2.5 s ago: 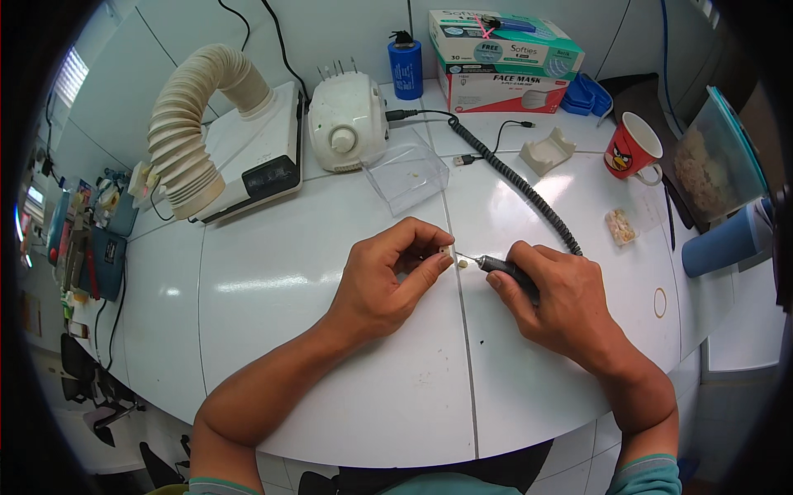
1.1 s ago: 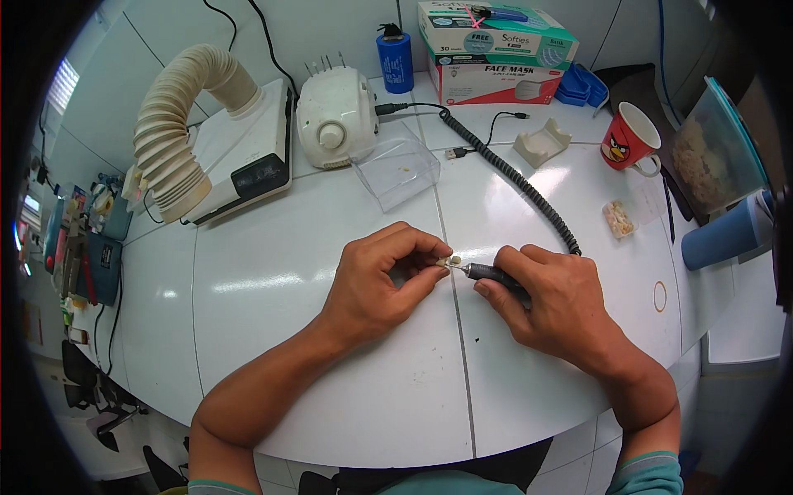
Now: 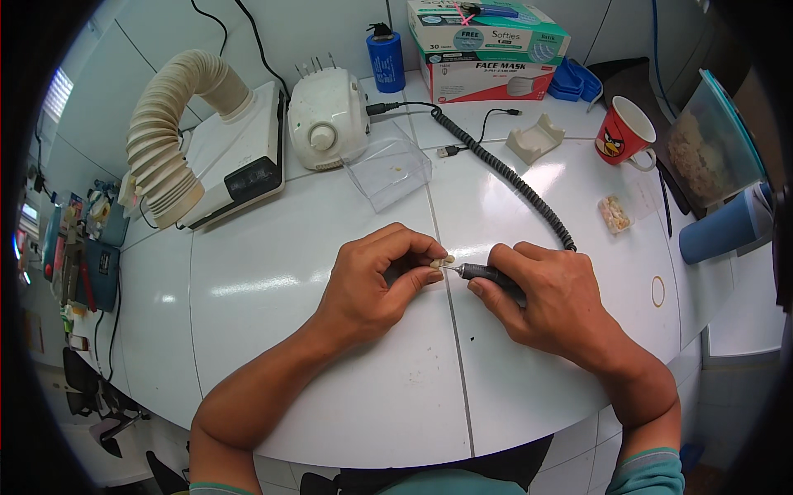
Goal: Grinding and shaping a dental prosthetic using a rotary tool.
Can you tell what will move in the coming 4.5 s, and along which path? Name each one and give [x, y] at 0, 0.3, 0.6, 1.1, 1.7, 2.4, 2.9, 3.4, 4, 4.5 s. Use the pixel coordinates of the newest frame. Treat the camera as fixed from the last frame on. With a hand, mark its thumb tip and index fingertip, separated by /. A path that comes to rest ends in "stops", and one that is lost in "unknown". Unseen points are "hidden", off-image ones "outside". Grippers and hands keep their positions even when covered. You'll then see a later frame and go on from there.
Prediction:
dark rotary handpiece with coiled cord: [493, 278] [495, 274] [497, 272] [496, 273] [494, 277] [510, 241] [504, 201] [508, 198] [507, 206] [506, 209]
small ivory dental crown: [437, 264] [433, 255] [429, 252] [430, 253] [435, 260] [427, 239] [438, 221] [447, 223] stops
left hand: [428, 274]/[435, 260] [428, 267]/[430, 250] [425, 262]/[422, 247] [431, 267]/[424, 247] [429, 273]/[430, 256] [433, 253]/[424, 236] [443, 234]/[435, 218] [450, 234]/[440, 219] [458, 239]/[440, 228] [458, 241]/[445, 230]
right hand: [480, 285]/[504, 276] [481, 282]/[505, 275] [482, 279]/[507, 274] [481, 280]/[509, 277] [479, 284]/[505, 277] [492, 246]/[518, 247] [488, 203]/[514, 203] [493, 203]/[514, 198] [491, 210]/[507, 198] [491, 212]/[506, 200]

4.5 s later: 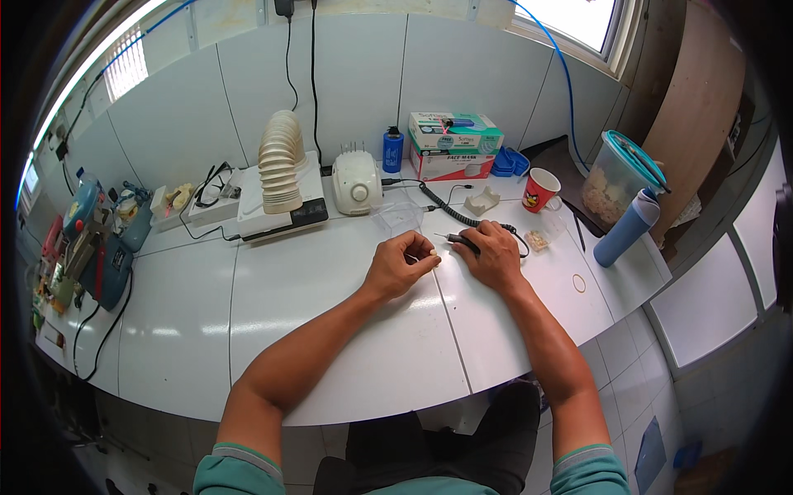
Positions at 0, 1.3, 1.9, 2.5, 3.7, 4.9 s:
small ivory dental crown: [434, 252] [439, 272] [440, 274] [441, 274] hidden hidden
left hand: [438, 260]/[429, 256] [436, 276]/[438, 269] [433, 280]/[431, 277] [436, 280]/[435, 278] [413, 266]/[417, 256] [415, 265]/[415, 257]
right hand: [456, 247]/[465, 240] [444, 277]/[443, 262] [444, 275]/[448, 264] [444, 278]/[449, 268] [445, 274]/[432, 263] [442, 272]/[438, 266]

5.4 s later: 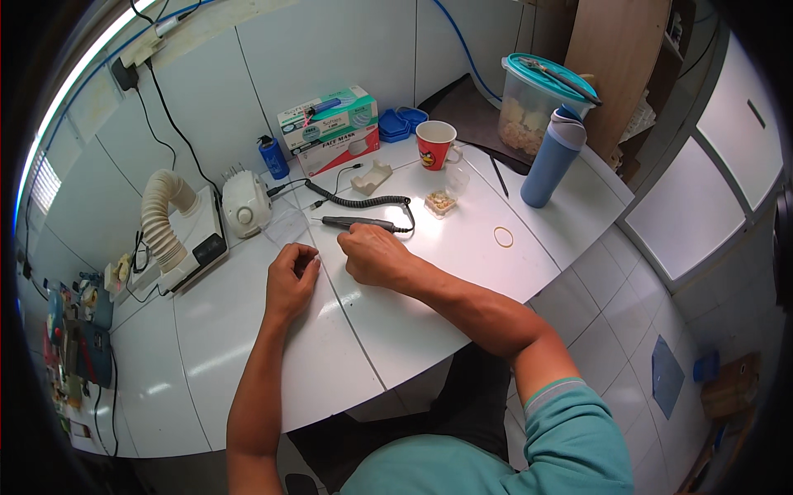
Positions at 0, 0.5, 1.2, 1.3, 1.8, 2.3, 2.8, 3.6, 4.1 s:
right hand: [354, 256]/[352, 252] [361, 254]/[357, 252] [368, 257]/[369, 254] [370, 257]/[369, 254] [386, 218]/[387, 214] [449, 196]/[446, 189] [470, 132]/[474, 154] [485, 137]/[466, 157] [484, 137]/[465, 157]

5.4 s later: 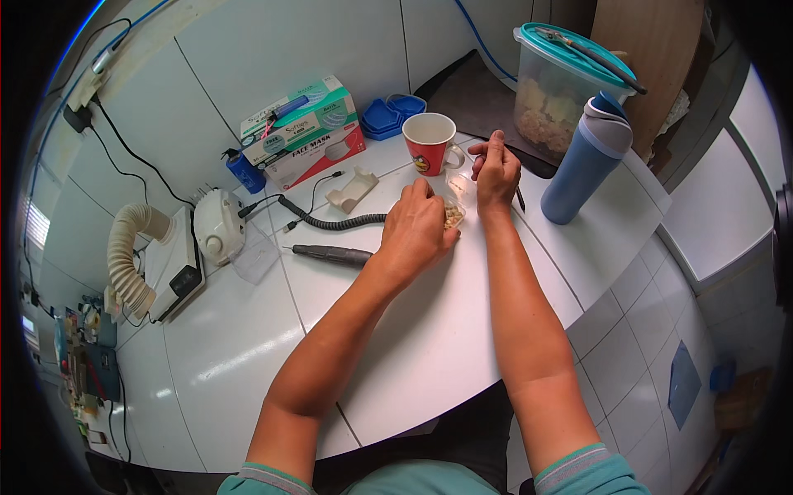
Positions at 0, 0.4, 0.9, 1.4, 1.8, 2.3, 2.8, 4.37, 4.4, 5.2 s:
dark rotary handpiece with coiled cord: [337, 255] [337, 255] [337, 255] [337, 255] [337, 255] [329, 253] [328, 260] [328, 285] stops
small yellowish dental prosthetic: hidden hidden hidden [438, 188] [357, 231] [286, 287] [275, 287] [286, 288] stops
left hand: [454, 232]/[435, 219] [450, 236]/[439, 225] [454, 239]/[441, 227] [438, 185]/[428, 193] [355, 229]/[348, 230] [287, 291]/[282, 283] [273, 288]/[277, 276] [290, 297]/[287, 278] stops
right hand: [498, 129]/[470, 156] [495, 130]/[468, 155] [491, 130]/[468, 155] [490, 130]/[467, 154] [507, 125]/[488, 136] [330, 258]/[327, 230] [342, 272]/[338, 252] [321, 295]/[347, 284] stops

